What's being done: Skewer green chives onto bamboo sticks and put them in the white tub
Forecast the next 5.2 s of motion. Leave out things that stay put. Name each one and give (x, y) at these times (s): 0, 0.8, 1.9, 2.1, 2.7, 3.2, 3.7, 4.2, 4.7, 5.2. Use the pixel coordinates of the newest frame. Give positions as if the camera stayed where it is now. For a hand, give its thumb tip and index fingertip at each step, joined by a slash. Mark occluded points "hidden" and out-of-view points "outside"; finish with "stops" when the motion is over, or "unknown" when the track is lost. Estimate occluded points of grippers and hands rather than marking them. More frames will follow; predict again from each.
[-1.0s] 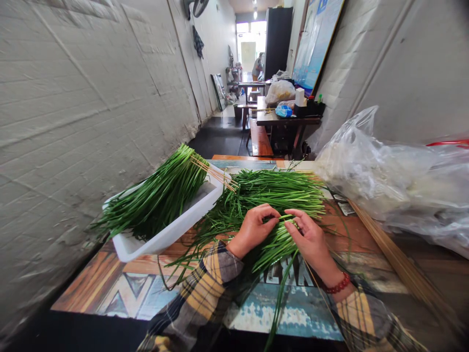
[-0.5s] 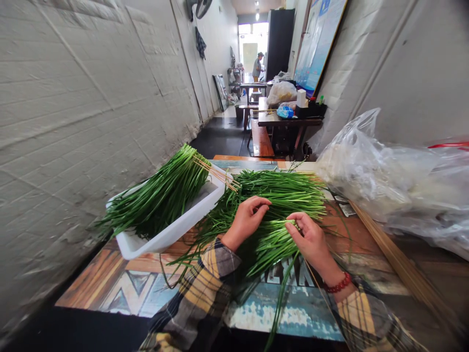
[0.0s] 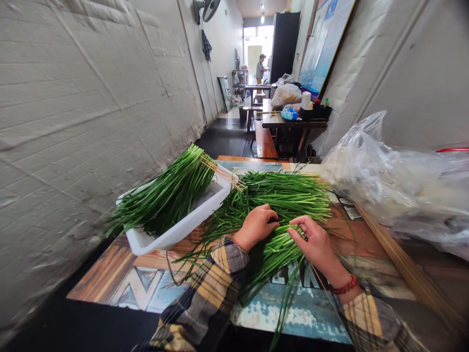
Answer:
bunch of green chives on a bamboo skewer: (281, 249) (283, 245) (282, 244) (281, 244) (282, 244) (283, 244) (283, 246) (283, 246) (287, 259) (325, 259)
left hand: (278, 225)/(278, 223) (280, 217)/(284, 216) (284, 219)/(287, 221) (285, 219)/(286, 221) (284, 220)/(285, 224) (284, 221)/(286, 226) (287, 220)/(289, 223) (289, 220)/(286, 229) (293, 200)/(300, 198) (261, 207)/(256, 208)
right hand: (290, 228)/(291, 227) (292, 226)/(288, 222) (291, 225)/(287, 222) (291, 225)/(288, 221) (290, 225)/(289, 222) (291, 225)/(290, 218) (296, 222)/(291, 219) (295, 219)/(290, 219) (316, 234)/(309, 233) (442, 229)/(402, 216)

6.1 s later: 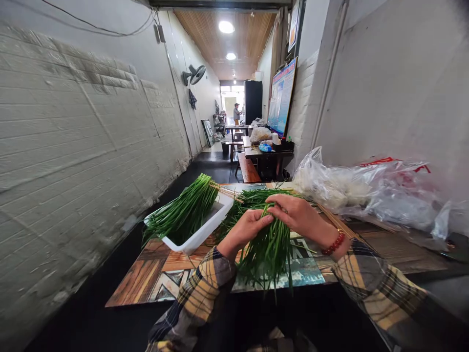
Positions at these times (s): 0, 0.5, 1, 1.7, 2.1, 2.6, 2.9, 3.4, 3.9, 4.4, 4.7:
bunch of green chives on a bamboo skewer: (268, 241) (263, 239) (266, 244) (266, 243) (274, 230) (276, 234) (277, 233) (275, 232) (275, 213) (272, 193) (244, 194)
left hand: (275, 218)/(275, 226) (257, 219)/(263, 220) (258, 222)/(261, 230) (259, 218)/(258, 228) (252, 213)/(249, 198) (268, 209)/(267, 207) (256, 205)/(255, 204) (282, 226)/(281, 220) (276, 239)/(275, 230) (246, 215)/(233, 196) (250, 220)/(218, 190)
right hand: (273, 207)/(267, 205) (279, 219)/(276, 223) (283, 223)/(281, 226) (283, 222)/(284, 230) (295, 209)/(294, 216) (295, 212)/(295, 219) (297, 212)/(296, 220) (291, 210)/(287, 206) (273, 187)/(272, 187) (276, 164)/(278, 163) (234, 172)/(236, 170)

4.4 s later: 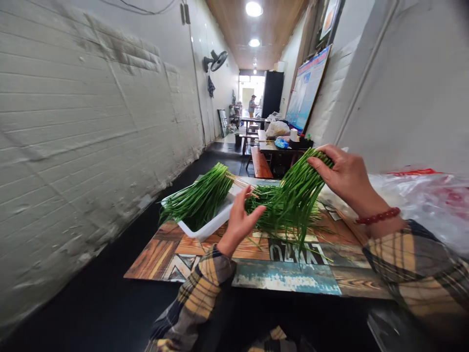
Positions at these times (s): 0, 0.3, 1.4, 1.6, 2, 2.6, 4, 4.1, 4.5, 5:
bunch of green chives on a bamboo skewer: (297, 190) (264, 187) (208, 196) (208, 195) (210, 196) (201, 193) stops
thin bamboo skewer: hidden hidden hidden hidden hidden hidden hidden hidden (363, 235) (342, 223)
left hand: (266, 209)/(253, 188) (271, 216)/(243, 180) (205, 198)/(196, 182) (206, 204)/(195, 186) (203, 207)/(197, 189) (231, 203)/(229, 189) (304, 225)/(307, 226) (303, 226)/(306, 228) (302, 227)/(306, 229) (310, 231)/(312, 235)
right hand: (309, 159)/(311, 158) (268, 162)/(268, 160) (230, 180)/(225, 179) (228, 178)/(224, 176) (232, 178)/(227, 175) (276, 211)/(272, 205) unknown

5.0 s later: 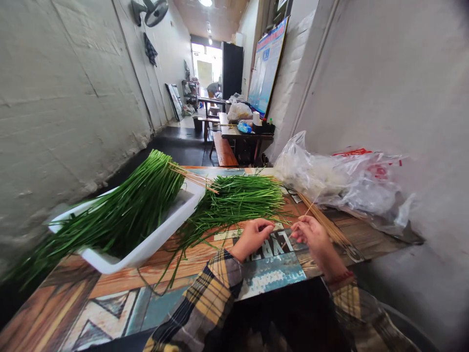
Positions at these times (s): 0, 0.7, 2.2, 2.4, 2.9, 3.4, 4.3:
thin bamboo skewer: (305, 214) (296, 245) (320, 245) (276, 235) (279, 222) (283, 266) (266, 228)
single green chive stalk: hidden hidden (317, 294) (265, 271) (254, 268) hidden hidden
single green chive stalk: hidden hidden hidden hidden hidden (225, 246) (242, 226)
left hand: (275, 228)/(277, 231) (276, 244)/(273, 250) (252, 209)/(253, 207) (262, 214)/(264, 218) (268, 220)/(265, 228) (245, 214)/(242, 218) (249, 211)/(248, 215)
right hand: (297, 222)/(300, 222) (299, 243)/(294, 244) (310, 238)/(314, 252) (272, 233)/(275, 245) (274, 214)/(272, 216) (271, 229)/(267, 229) (258, 216)/(251, 217)

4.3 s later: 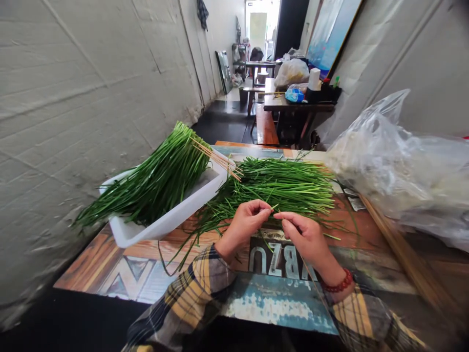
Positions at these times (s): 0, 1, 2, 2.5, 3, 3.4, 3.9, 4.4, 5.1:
thin bamboo skewer: (295, 240) (335, 221) (295, 232) stops
single green chive stalk: (261, 227) (281, 220) (262, 216) stops
left hand: (273, 210)/(271, 214) (282, 214)/(284, 217) (277, 210)/(276, 213) stops
right hand: (285, 219)/(276, 216) (328, 199)/(314, 195) (285, 222)/(276, 213) stops

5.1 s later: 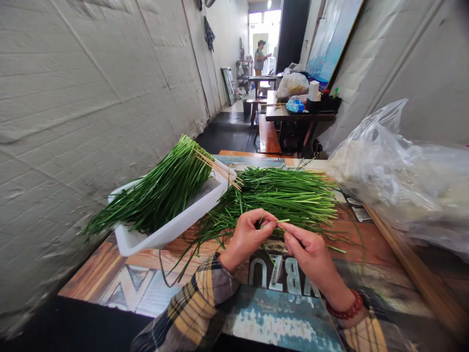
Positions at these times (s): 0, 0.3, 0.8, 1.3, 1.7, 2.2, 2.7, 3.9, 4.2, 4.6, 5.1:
single green chive stalk: (265, 227) (265, 226) (268, 228) (269, 228) (267, 229) (267, 226) (270, 227) (277, 230) stops
left hand: (275, 223)/(277, 227) (274, 223)/(277, 226) (275, 225)/(277, 229) (279, 225)/(281, 229) (280, 221)/(276, 230) (282, 226)/(275, 235) (284, 228)/(274, 237) (279, 224)/(279, 227) (276, 219)/(275, 222) stops
right hand: (286, 234)/(275, 226) (285, 234)/(274, 228) (285, 231)/(278, 234) (284, 229)/(285, 241) (280, 231)/(279, 239) (280, 230)/(283, 242) (281, 231)/(281, 228) (286, 228)/(281, 221) (282, 231)/(276, 226) stops

